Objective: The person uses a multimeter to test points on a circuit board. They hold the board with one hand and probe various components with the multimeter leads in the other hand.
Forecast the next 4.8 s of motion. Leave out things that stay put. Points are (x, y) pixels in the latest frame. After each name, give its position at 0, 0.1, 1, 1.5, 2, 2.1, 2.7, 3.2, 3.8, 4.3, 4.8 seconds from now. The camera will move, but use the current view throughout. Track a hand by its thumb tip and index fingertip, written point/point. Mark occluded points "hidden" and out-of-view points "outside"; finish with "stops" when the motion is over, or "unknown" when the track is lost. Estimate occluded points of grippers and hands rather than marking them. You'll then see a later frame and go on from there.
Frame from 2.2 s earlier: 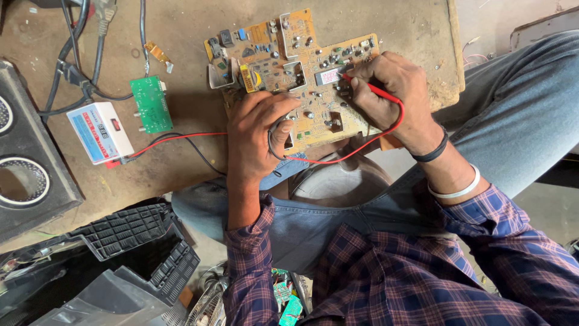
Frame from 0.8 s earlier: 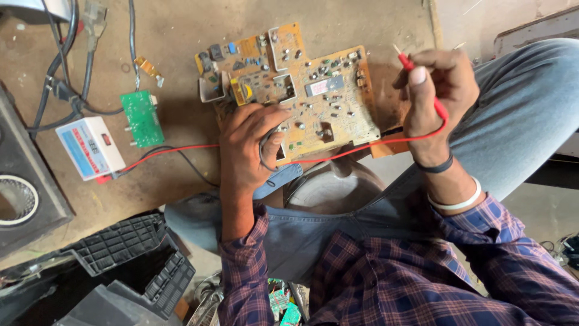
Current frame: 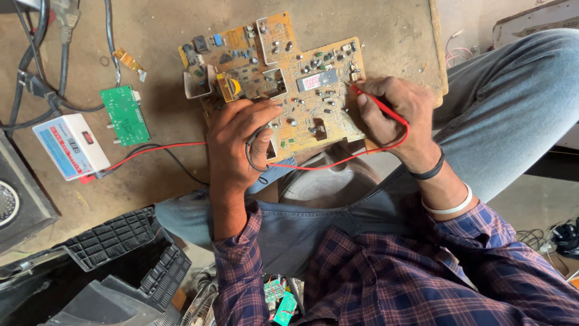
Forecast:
red test probe: (378, 104) (376, 102) (384, 106) (389, 109) (400, 92) (395, 86) (366, 91) stops
right hand: (362, 95)/(369, 94) (362, 94)/(368, 92) (370, 96)/(374, 95) (374, 99)/(374, 99) (380, 83)/(385, 79) (377, 79)/(377, 73) (358, 81)/(360, 86) (354, 83)/(355, 82) (359, 82)/(357, 85) (355, 82)/(357, 86) (353, 79)/(356, 85)

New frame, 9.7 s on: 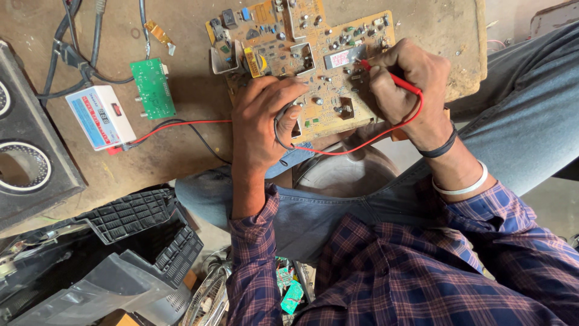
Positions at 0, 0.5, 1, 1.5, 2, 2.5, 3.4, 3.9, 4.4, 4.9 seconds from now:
red test probe: (392, 78) (390, 79) (390, 79) (390, 79) (389, 79) (389, 83) (376, 75) (378, 64) (378, 63) (387, 74)
right hand: (383, 66)/(388, 71) (380, 66)/(387, 72) (379, 68)/(385, 71) (379, 68)/(388, 74) (377, 70)/(385, 72) (374, 70)/(380, 75) (359, 69)/(362, 58) (366, 63)/(369, 51) (365, 63)/(369, 47) (374, 69)/(374, 67)

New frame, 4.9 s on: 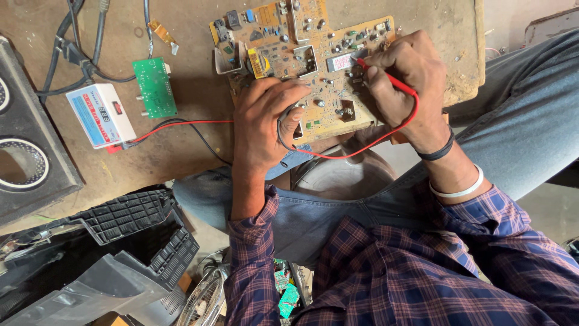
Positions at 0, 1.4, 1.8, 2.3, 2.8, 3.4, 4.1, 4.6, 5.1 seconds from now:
right hand: (375, 73)/(375, 71) (370, 69)/(372, 69) (370, 68)/(373, 70) (370, 69)/(369, 66) (368, 68)/(368, 60) (367, 70)/(369, 67) (365, 72)/(366, 68) (366, 71)/(366, 66) (364, 70)/(364, 63)

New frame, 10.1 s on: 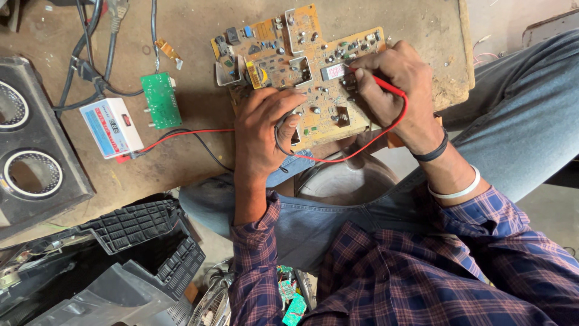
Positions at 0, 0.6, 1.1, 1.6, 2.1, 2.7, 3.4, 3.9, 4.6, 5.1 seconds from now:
red test probe: (378, 81) (376, 83) (376, 84) (377, 82) (377, 82) (373, 85) (376, 69) (364, 81) (361, 80) (393, 89)
right hand: (361, 75)/(357, 64) (359, 78)/(354, 69) (359, 79)/(354, 70) (357, 77)/(354, 68) (359, 74)/(356, 70) (353, 82)/(350, 76) (370, 68)/(365, 45) (358, 105)/(355, 75) (358, 105)/(350, 74) (380, 67)/(358, 73)

